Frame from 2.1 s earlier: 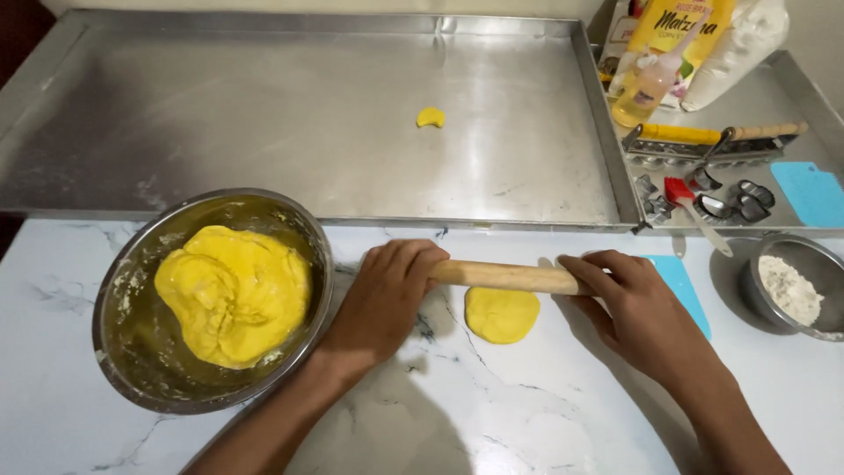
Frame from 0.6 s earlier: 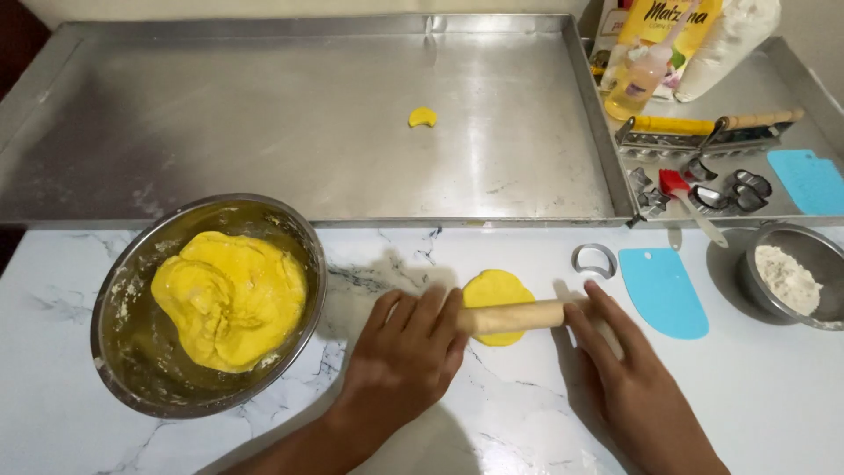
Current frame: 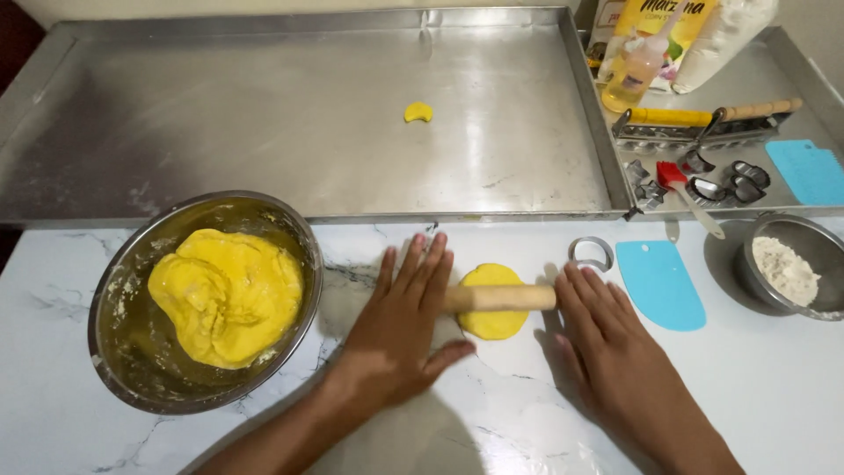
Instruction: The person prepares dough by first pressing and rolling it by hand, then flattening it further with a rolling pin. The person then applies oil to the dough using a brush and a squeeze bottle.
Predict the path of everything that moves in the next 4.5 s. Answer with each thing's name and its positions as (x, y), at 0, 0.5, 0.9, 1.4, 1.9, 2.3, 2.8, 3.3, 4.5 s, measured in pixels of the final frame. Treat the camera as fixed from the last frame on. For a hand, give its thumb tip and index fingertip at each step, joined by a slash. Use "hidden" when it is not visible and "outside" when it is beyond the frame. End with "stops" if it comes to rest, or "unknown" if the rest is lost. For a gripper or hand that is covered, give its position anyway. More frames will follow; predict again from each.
wooden rolling pin: (498, 298) (500, 303) (499, 279) (502, 316) (500, 299) (501, 315) (501, 294) (499, 306) (503, 299)
left hand: (476, 348)/(444, 251) (482, 358)/(440, 259) (478, 287)/(443, 210) (494, 405)/(444, 294) (491, 354)/(449, 259) (495, 399)/(443, 294) (486, 354)/(449, 257) (487, 391)/(445, 286) (482, 354)/(457, 266)
right hand: (550, 338)/(560, 274) (555, 343)/(564, 282) (536, 305)/(560, 236) (546, 391)/(574, 310) (540, 353)/(568, 273) (544, 386)/(572, 300) (542, 342)/(568, 267) (542, 372)/(573, 285) (589, 289)/(583, 241)

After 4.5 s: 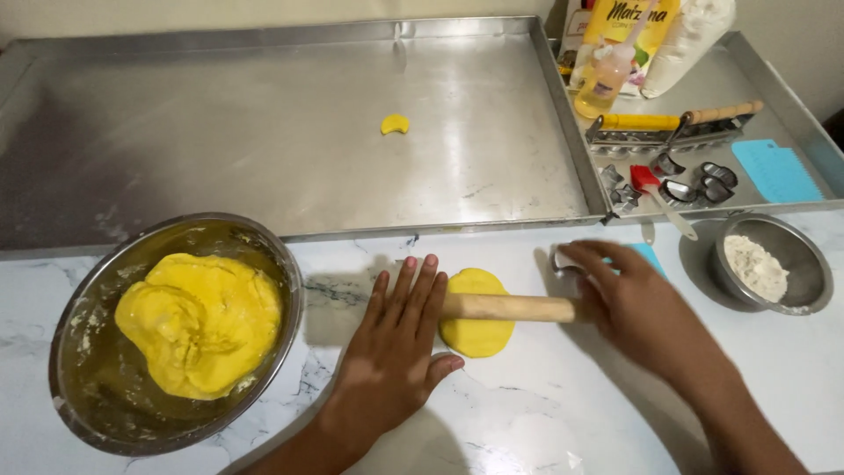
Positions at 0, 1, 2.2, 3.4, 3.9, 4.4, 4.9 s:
wooden rolling pin: (484, 307) (481, 302) (478, 311) (479, 279) (485, 339) (483, 339) (481, 313)
metal crescent cookie cutter: (568, 261) (632, 149) (613, 164) stops
left hand: (466, 364)/(436, 277) (465, 363)/(439, 289) (418, 335)/(432, 294) (471, 299)/(430, 215) (464, 413)/(426, 339) (478, 369)/(436, 274) (461, 283)/(419, 205)
right hand: (568, 292)/(561, 245) (639, 173)/(637, 144) (520, 338)/(518, 277) (512, 287)/(525, 215) (531, 403)/(539, 318) (516, 361)/(532, 284) (521, 298)/(534, 230)

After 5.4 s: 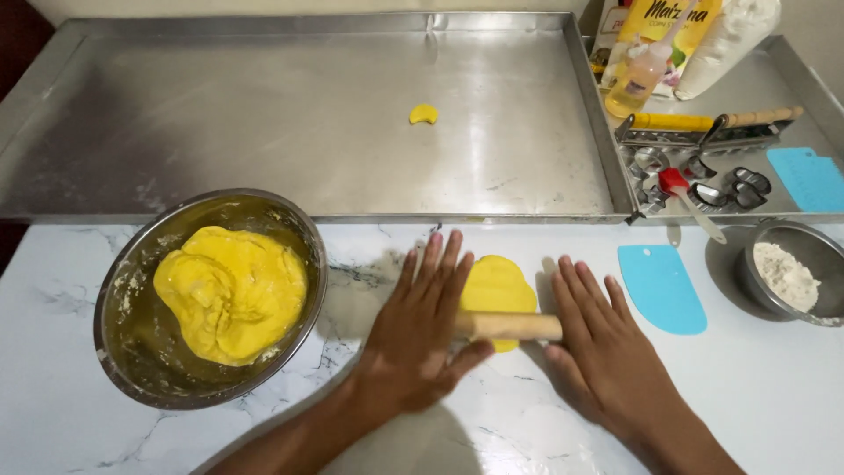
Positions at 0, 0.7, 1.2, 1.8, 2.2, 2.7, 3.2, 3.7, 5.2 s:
wooden rolling pin: (505, 326) (506, 290) (511, 335) (506, 272) (507, 268) (511, 327) (508, 315) (505, 269) (505, 258)
left hand: (496, 344)/(463, 254) (485, 235)/(448, 177) (500, 367)/(465, 273) (497, 206)/(454, 142) (503, 209)/(466, 147) (507, 369)/(471, 275) (496, 339)/(465, 253) (496, 216)/(450, 150) (491, 195)/(456, 129)
right hand: (547, 345)/(563, 274) (551, 263)/(572, 202) (553, 376)/(579, 298) (550, 233)/(571, 176) (547, 230)/(566, 174) (552, 374)/(570, 296) (544, 344)/(564, 272) (543, 239)/(565, 183) (544, 235)/(561, 179)

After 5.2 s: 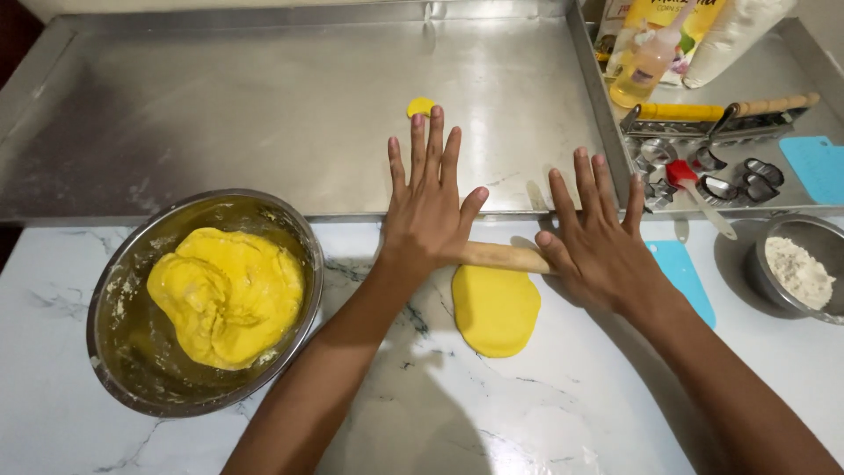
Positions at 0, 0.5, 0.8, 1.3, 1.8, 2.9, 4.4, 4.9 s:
wooden rolling pin: (501, 256) (500, 249) (502, 299) (495, 322) (494, 257) (501, 336) (498, 311) (498, 301)
left hand: (486, 191)/(449, 123) (490, 191)/(459, 129) (490, 310)/(460, 230) (484, 378)/(444, 286) (483, 217)/(436, 146) (486, 324)/(458, 253) (492, 274)/(464, 208) (485, 252)/(453, 185)
right hand: (541, 232)/(558, 172) (539, 220)/(554, 160) (544, 338)/(560, 257) (535, 394)/(556, 306) (536, 234)/(550, 176) (546, 330)/(548, 270) (544, 275)/(553, 212) (548, 256)/(560, 195)

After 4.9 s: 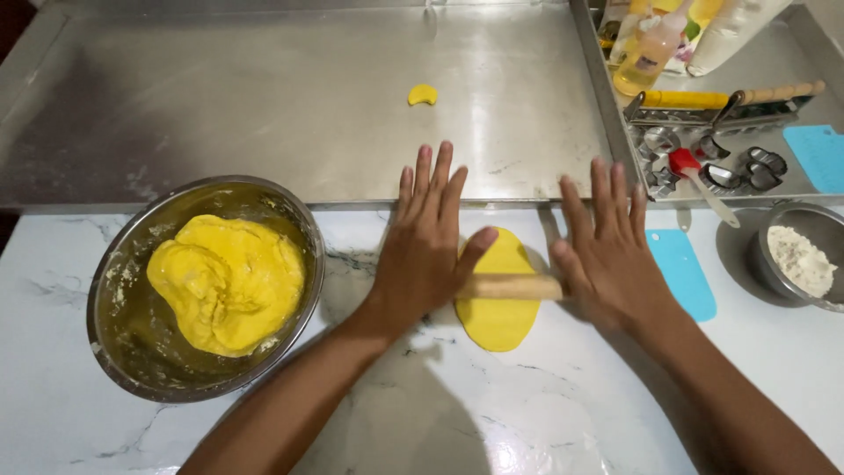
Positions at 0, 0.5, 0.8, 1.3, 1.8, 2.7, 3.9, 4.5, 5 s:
wooden rolling pin: (504, 286) (504, 259) (504, 262) (504, 309) (500, 271) (502, 304) (502, 228) (499, 298) (499, 338)
left hand: (492, 236)/(459, 169) (505, 201)/(483, 151) (499, 232)/(453, 166) (493, 349)/(468, 260) (489, 249)/(455, 176) (497, 337)/(460, 252) (495, 164)/(459, 103) (493, 338)/(463, 252) (492, 453)/(455, 345)
right hand: (555, 241)/(568, 180) (564, 193)/(576, 140) (543, 218)/(560, 155) (547, 339)/(560, 264) (543, 250)/(562, 185) (544, 342)/(557, 266) (546, 177)/(561, 127) (542, 352)/(554, 272) (539, 442)/(563, 349)

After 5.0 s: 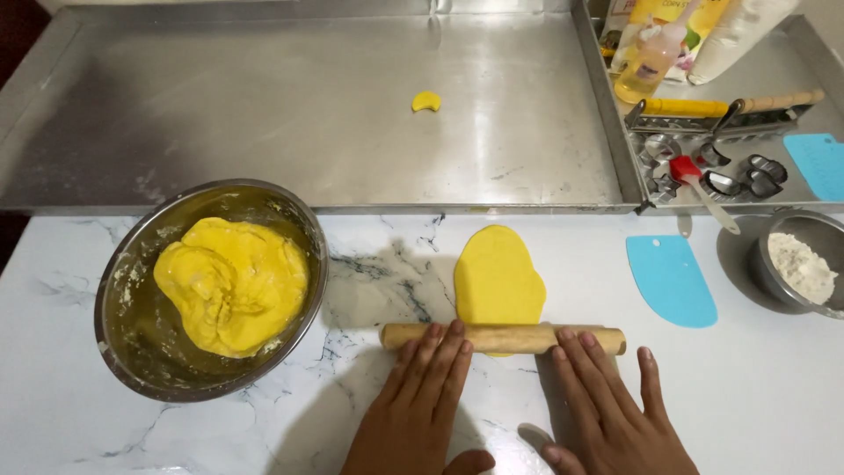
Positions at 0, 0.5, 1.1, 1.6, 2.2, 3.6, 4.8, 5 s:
wooden rolling pin: (502, 339) (503, 265) (501, 268) (498, 325) (503, 243) (498, 322) (499, 271) (500, 267)
left hand: (495, 452)/(459, 345) (489, 256)/(457, 189) (490, 268)/(464, 205) (490, 429)/(451, 327) (491, 208)/(449, 140) (483, 314)/(444, 234) (489, 174)/(453, 117) (502, 238)/(470, 179)
right hand: (541, 442)/(566, 350) (538, 263)/(558, 196) (543, 282)/(552, 222) (541, 415)/(555, 331) (542, 227)/(562, 166) (555, 330)/(576, 254) (548, 213)/(567, 151) (550, 241)/(564, 179)

